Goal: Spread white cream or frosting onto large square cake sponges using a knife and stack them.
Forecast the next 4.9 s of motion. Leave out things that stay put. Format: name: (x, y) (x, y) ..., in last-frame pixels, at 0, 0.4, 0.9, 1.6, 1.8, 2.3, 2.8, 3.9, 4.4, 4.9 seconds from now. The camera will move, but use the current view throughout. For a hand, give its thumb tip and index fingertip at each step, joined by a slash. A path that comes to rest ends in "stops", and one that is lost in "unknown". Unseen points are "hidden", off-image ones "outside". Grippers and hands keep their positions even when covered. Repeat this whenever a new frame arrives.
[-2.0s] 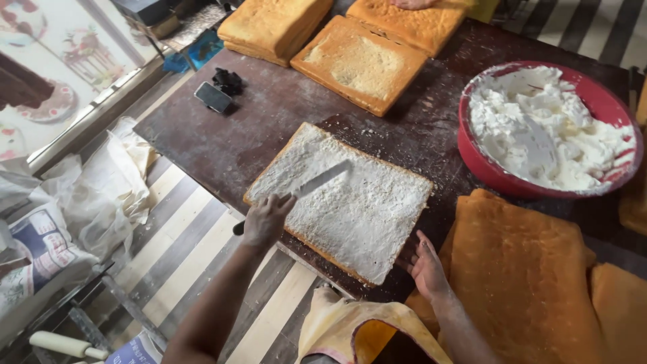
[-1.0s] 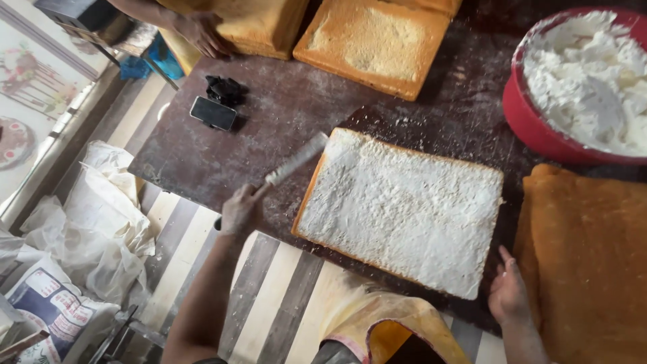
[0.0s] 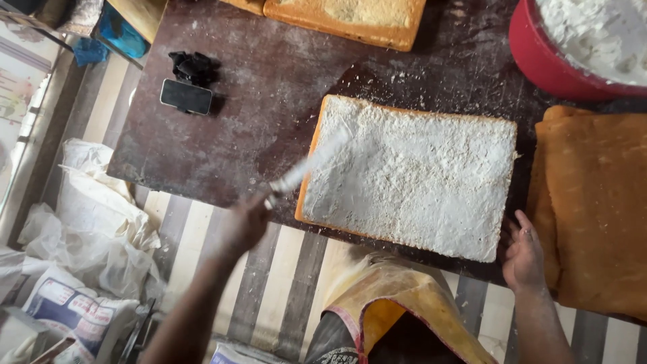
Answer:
black-handled icing spatula: (286, 185) (363, 259) (472, 202) (484, 233) (434, 209) (483, 188) outside (633, 80) stops
golden-brown sponge sheet: (596, 207) (596, 207) (596, 207) (596, 207) (596, 207) (596, 207) (596, 207) (645, 208) outside (574, 257)
left hand: (270, 208)/(274, 193) (341, 284)/(345, 264) (443, 226)/(441, 204) (440, 265)/(443, 240) (395, 238)/(398, 219) (448, 223)/(442, 202) outside/(638, 31) (585, 130)/(584, 118) (602, 224)/(603, 206) (361, 182)/(365, 139)
right hand: (529, 226)/(518, 211) (518, 228)/(510, 213) (527, 163)/(504, 144) (555, 148)/(505, 130) (551, 150)/(504, 135) (539, 178)/(505, 164) outside outside unknown

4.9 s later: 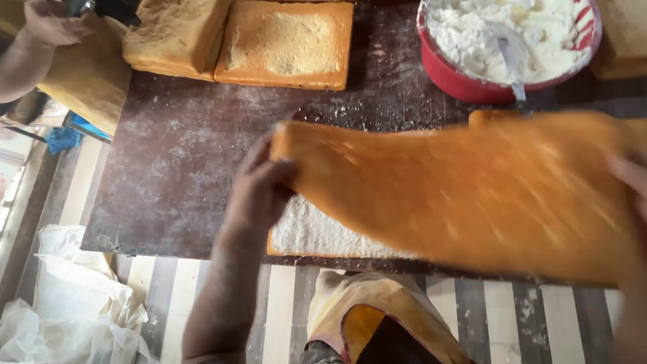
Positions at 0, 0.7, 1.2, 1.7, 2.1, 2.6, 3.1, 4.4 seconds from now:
golden-brown sponge sheet: (465, 192) (343, 199) (330, 193) (315, 205) (322, 208) (354, 191) (354, 198) (317, 189)
left hand: (292, 165)/(294, 138) (256, 241)/(250, 220) (253, 248)/(244, 236) (252, 252)/(247, 241) (253, 247)/(251, 244) (266, 233)/(264, 235) (258, 234)/(256, 223) (244, 208)/(241, 194)

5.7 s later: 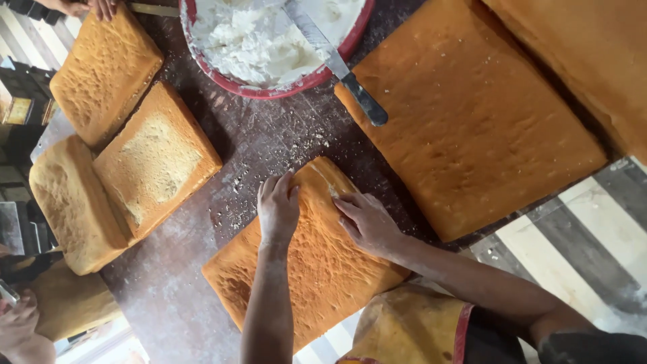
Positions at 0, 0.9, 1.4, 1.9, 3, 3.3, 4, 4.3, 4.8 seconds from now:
golden-brown sponge sheet: (303, 253) (302, 265) (293, 290) (282, 326) (291, 298) (286, 310) (293, 310) (283, 323) (290, 315)
left hand: (295, 187)/(291, 175) (305, 179)/(301, 167) (276, 213)/(263, 197) (252, 332)/(220, 321) (266, 343)/(253, 322) (264, 344)/(252, 321) (293, 336)/(291, 318) (278, 325)/(279, 306) (255, 296)/(258, 279)
right hand: (341, 218)/(336, 199) (353, 210)/(358, 202) (373, 260)/(384, 251) (377, 276)/(394, 249) (410, 276)/(411, 251) (366, 306)/(385, 276) (411, 227)/(415, 207) (373, 213)/(378, 188) (349, 175)/(350, 168)

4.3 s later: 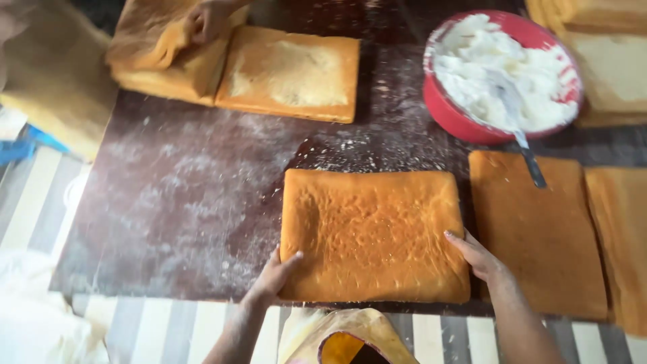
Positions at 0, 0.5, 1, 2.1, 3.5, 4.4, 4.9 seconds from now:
golden-brown sponge sheet: (372, 236) (381, 235) (384, 230) (377, 230) (340, 223) (332, 213) (332, 213)
left hand: (299, 253)/(296, 244) (306, 213)/(305, 207) (318, 223)/(307, 214) (309, 211)/(313, 215) (266, 247)/(246, 226) (446, 217)/(439, 205) (491, 197)/(518, 200)
right hand: (447, 233)/(447, 224) (449, 197)/(438, 197) (461, 211)/(445, 217) (450, 207)/(443, 212) (412, 243)/(419, 242) (470, 254)/(463, 241) (490, 205)/(475, 190)

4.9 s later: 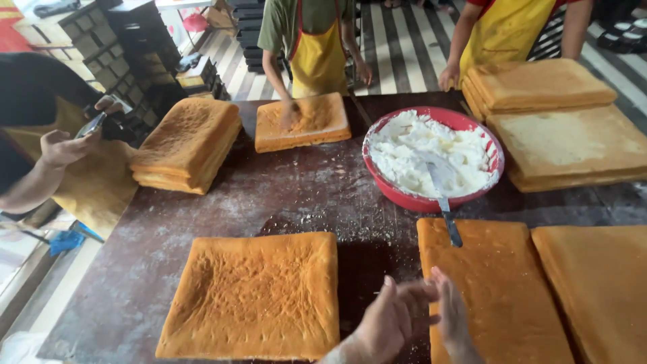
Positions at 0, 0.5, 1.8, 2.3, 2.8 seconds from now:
long thin black-handled knife: (359, 107) hidden (314, 253) (321, 266) (353, 238)
left hand: (389, 278)/(430, 283) (367, 354)/(365, 329) (282, 311)/(280, 302) (272, 310)/(276, 303) (283, 317)/(281, 304)
right hand: (429, 288)/(424, 272) (439, 321)/(425, 307) (309, 258)/(295, 242) (311, 252)/(307, 256) (321, 233)/(316, 223)

